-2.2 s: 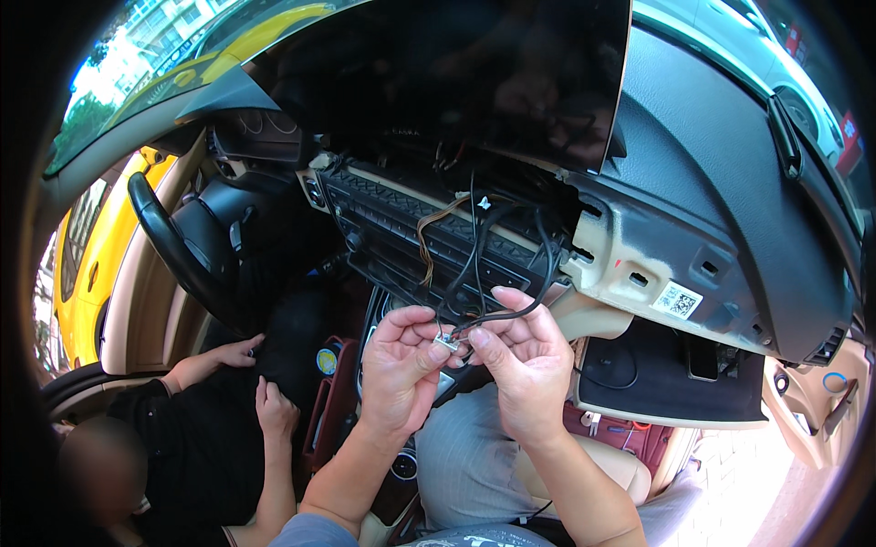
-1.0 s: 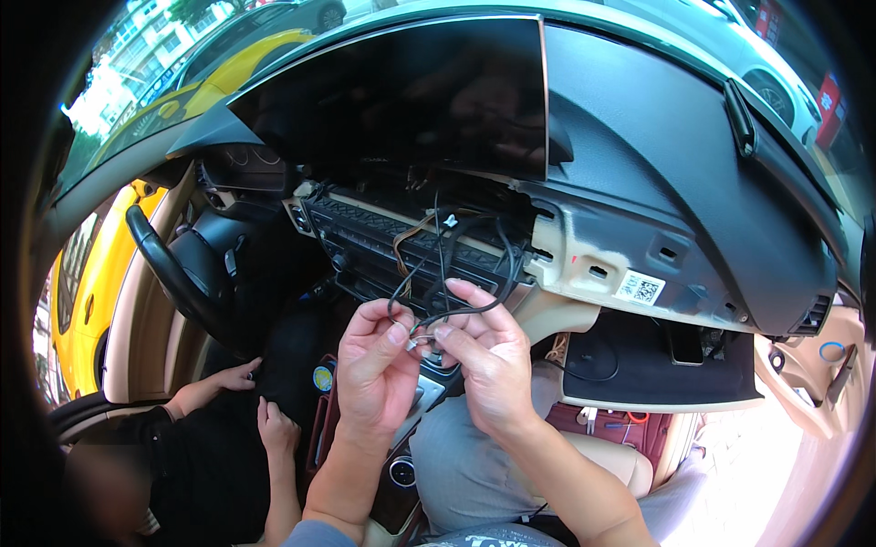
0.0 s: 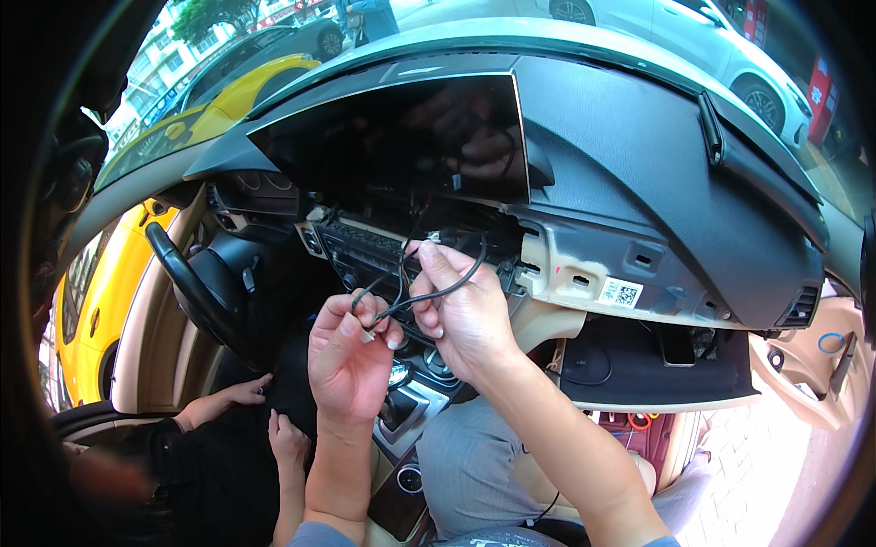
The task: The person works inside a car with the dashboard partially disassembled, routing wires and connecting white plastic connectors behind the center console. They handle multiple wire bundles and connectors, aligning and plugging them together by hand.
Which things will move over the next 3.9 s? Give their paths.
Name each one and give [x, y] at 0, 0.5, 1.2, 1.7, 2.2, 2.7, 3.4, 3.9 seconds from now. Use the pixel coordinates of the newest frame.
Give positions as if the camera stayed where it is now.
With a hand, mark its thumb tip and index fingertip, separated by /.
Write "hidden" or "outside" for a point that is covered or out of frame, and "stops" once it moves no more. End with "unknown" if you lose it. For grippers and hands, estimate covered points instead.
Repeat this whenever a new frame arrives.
white multi-pin connector with wiring harness: [370, 334] [416, 361] [457, 258] [452, 270] [447, 361] [450, 362] [453, 369] [454, 371]
left hand: [347, 322]/[351, 310] [416, 367]/[409, 347] [452, 251]/[441, 271] [395, 268]/[381, 292] [314, 382]/[351, 391] [350, 396]/[376, 401] [441, 385]/[437, 367] [440, 389]/[443, 379]
right hand: [426, 247]/[405, 254] [450, 306]/[439, 313] [469, 294]/[468, 279] [474, 274]/[473, 268] [429, 381]/[420, 365] [451, 367]/[442, 360] stops

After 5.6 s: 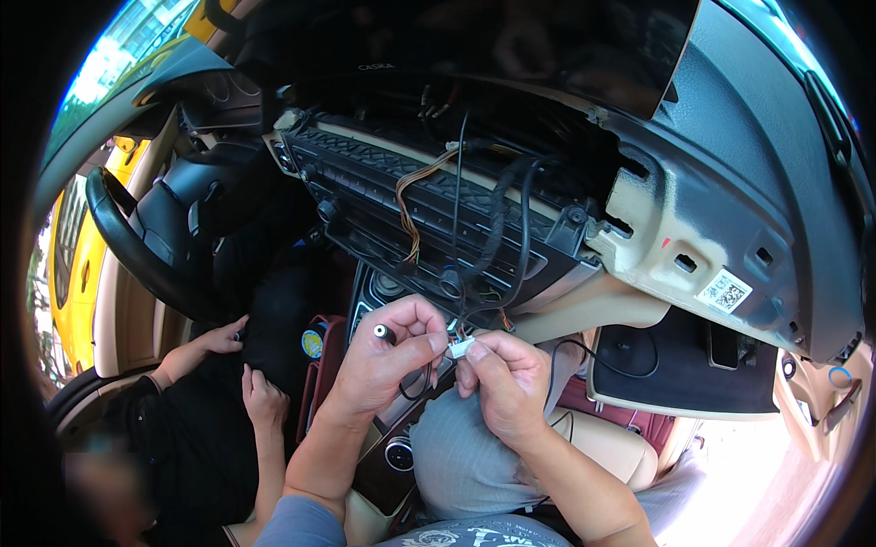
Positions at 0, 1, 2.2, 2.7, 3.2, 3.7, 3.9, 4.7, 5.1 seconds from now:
white multi-pin connector with wiring harness: [461, 347] [461, 346] [424, 300] stops
thin black cable with small white plug: [553, 362] [553, 362] [553, 362] [548, 391] [580, 408] [590, 376] stops
right hand: [471, 347]/[456, 360] [467, 346]/[454, 361] [582, 493]/[583, 486] [538, 498]/[536, 497] [591, 454]/[592, 453] [600, 463]/[599, 459] [603, 473]/[603, 469] [624, 399]/[626, 399] [631, 389]/[636, 397]

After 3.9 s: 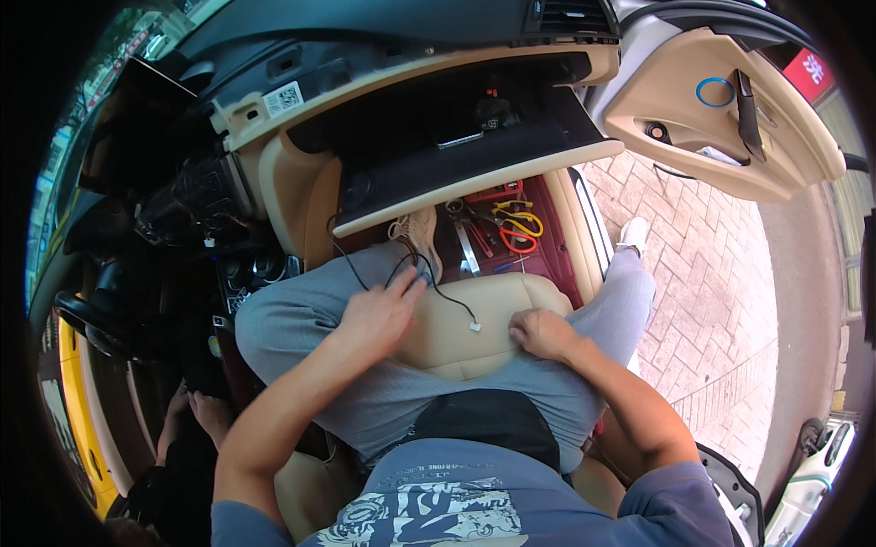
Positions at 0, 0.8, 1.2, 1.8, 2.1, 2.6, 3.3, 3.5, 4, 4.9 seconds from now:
white multi-pin connector with wiring harness: [209, 241] [209, 241] [209, 241] [209, 241] [214, 245] [209, 236] [222, 208] [230, 202] [228, 189] [214, 214]
thin black cable with small white plug: [422, 258] [422, 258] [422, 258] [422, 258] [422, 258] [422, 258] [422, 258] [422, 258] [422, 258] [260, 250]
small blue-handled screwdriver: [508, 265] [508, 265] [508, 265] [508, 265] [521, 265] [513, 271] hidden hidden hidden [262, 255]
left hand: [403, 317]/[407, 296] [402, 297]/[407, 287] [240, 295]/[236, 281] [214, 262]/[208, 255] [217, 244]/[213, 239] [223, 234]/[215, 231] [232, 202]/[225, 193] [234, 196]/[230, 188] [231, 181]/[225, 177] [232, 223]/[218, 210]
right hand: [515, 331]/[516, 330] [523, 269]/[529, 269] [522, 256]/[538, 262] [533, 259]/[534, 263] [541, 251]/[543, 259] [546, 251]/[543, 266] unknown

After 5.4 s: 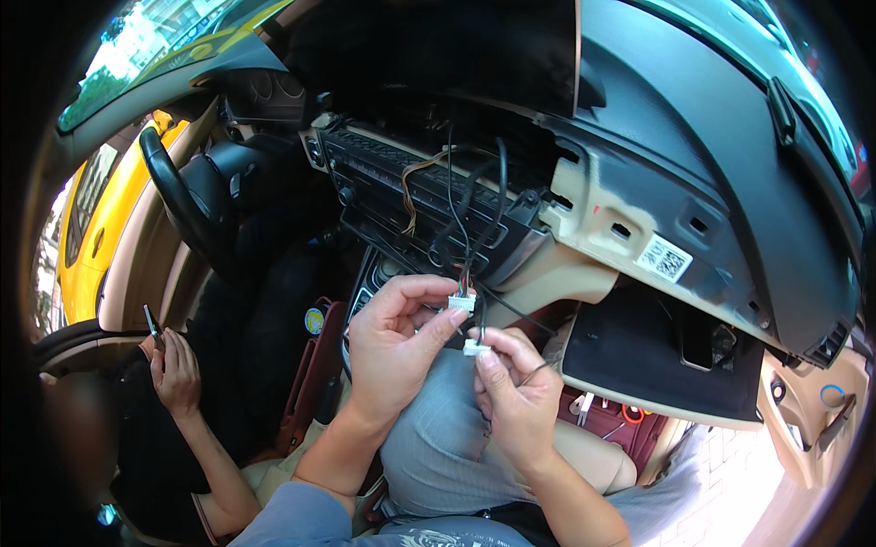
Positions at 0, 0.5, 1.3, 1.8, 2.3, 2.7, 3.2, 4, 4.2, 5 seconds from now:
white multi-pin connector with wiring harness: [461, 302] [465, 305] [463, 312] [464, 315] [467, 312] [465, 313] [462, 310] [458, 316] stops
thin black cable with small white plug: [490, 298] [492, 306] [489, 303] [498, 310] [506, 316] [503, 314] [494, 309] [530, 327] [531, 330] [525, 324]
small blue-handled screwdriver: [527, 379] [514, 390] [515, 378] [518, 374] [526, 372] [536, 366] [525, 362] [516, 345] stops
left hand: [460, 314]/[453, 282] [457, 317]/[456, 284] [447, 317]/[442, 289] [450, 322]/[443, 293] [451, 323]/[445, 295] [450, 324]/[446, 290] [456, 316]/[459, 290] [453, 291]/[451, 300] [449, 290]/[448, 301] [454, 289]/[454, 265]
right hand: [478, 356]/[471, 336] [464, 367]/[463, 343] [458, 359]/[462, 339] [462, 359]/[468, 334] [472, 352]/[480, 326] [472, 351]/[494, 322] [467, 347]/[480, 309] [459, 326]/[465, 306] [456, 326]/[462, 306] [460, 330]/[469, 306]

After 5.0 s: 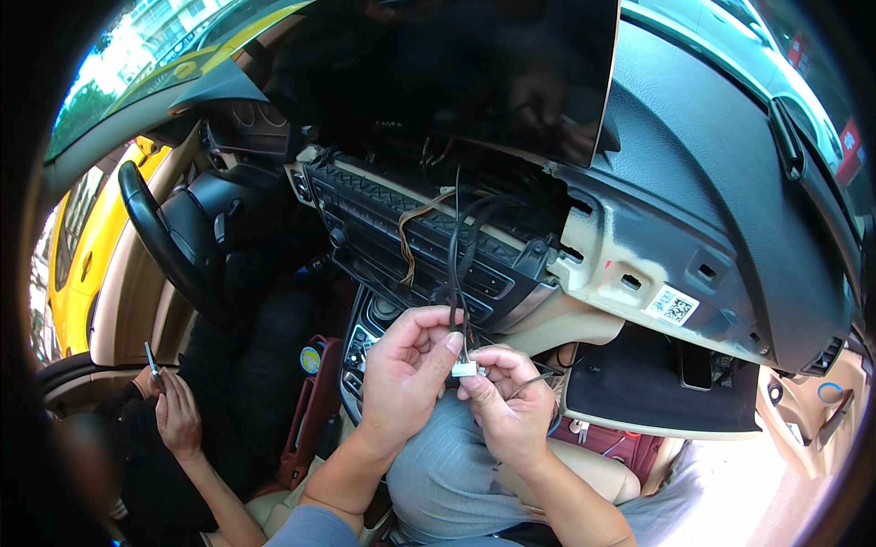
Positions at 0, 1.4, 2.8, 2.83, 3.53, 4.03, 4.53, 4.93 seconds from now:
thin black cable with small white plug: [527, 361] [521, 361] [522, 355] [524, 356] [500, 379] stops
left hand: [457, 338]/[456, 312] [454, 343]/[459, 316] [457, 345]/[460, 324] [457, 345]/[460, 324] [459, 347]/[455, 320] [458, 347]/[456, 320] [471, 374]/[468, 319] [465, 374]/[455, 313]
right hand: [465, 378]/[473, 352] [465, 384]/[479, 347] [467, 371]/[472, 349] [467, 372]/[471, 349] [473, 397]/[476, 351] [481, 405]/[481, 351] [499, 392]/[488, 342] [484, 379]/[475, 343]

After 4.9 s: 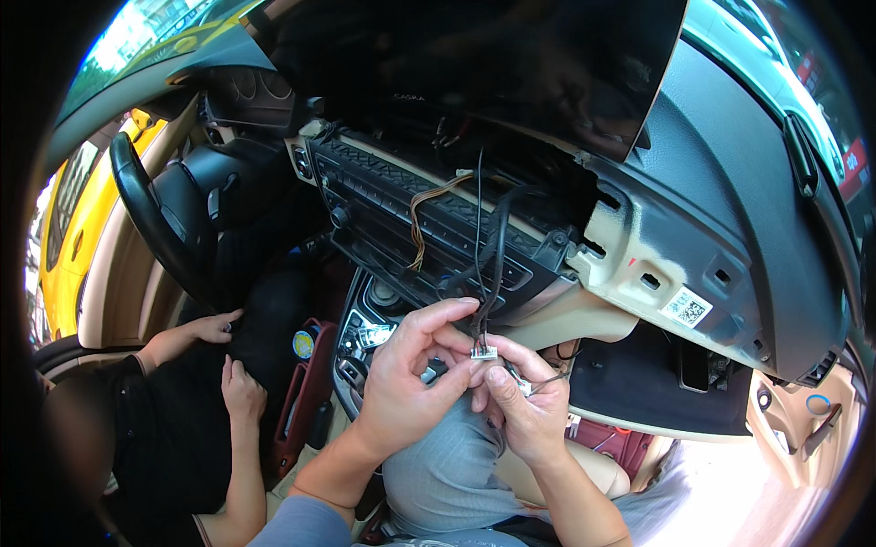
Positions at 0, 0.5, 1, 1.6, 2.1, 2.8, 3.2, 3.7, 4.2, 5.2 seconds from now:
white multi-pin connector with wiring harness: [483, 353] [484, 357] [494, 363] [494, 366] [490, 361] [485, 350] [465, 334] stops
thin black cable with small white plug: [515, 372] [514, 373] [554, 359] [560, 358] [560, 357] [538, 375] [551, 434] [571, 443] [571, 443] hidden
small blue-handled screwdriver: [537, 387] [538, 384] [540, 398] [528, 413] [524, 410] [504, 445] [517, 465] [527, 479] [527, 479] hidden
black smartphone: [694, 369] [694, 369] [694, 369] [694, 369] [694, 369] [694, 369] [694, 369] [694, 369] [694, 369] [575, 450]
left hand: [471, 367]/[464, 303] [469, 364]/[475, 312] [482, 378]/[481, 348] [479, 377]/[483, 355] [474, 373]/[471, 339] [468, 364]/[463, 335] [411, 347]/[414, 319] [429, 529]/[438, 516] [553, 498]/[581, 496] [540, 457]/[576, 443]
right hand: [492, 373]/[481, 334] [491, 366]/[479, 339] [504, 367]/[488, 357] [506, 371]/[488, 374] [501, 366]/[484, 361] [493, 407]/[496, 377] [536, 477]/[542, 453] [574, 545]/[584, 534] [680, 434]/[692, 423] [547, 495]/[619, 443]

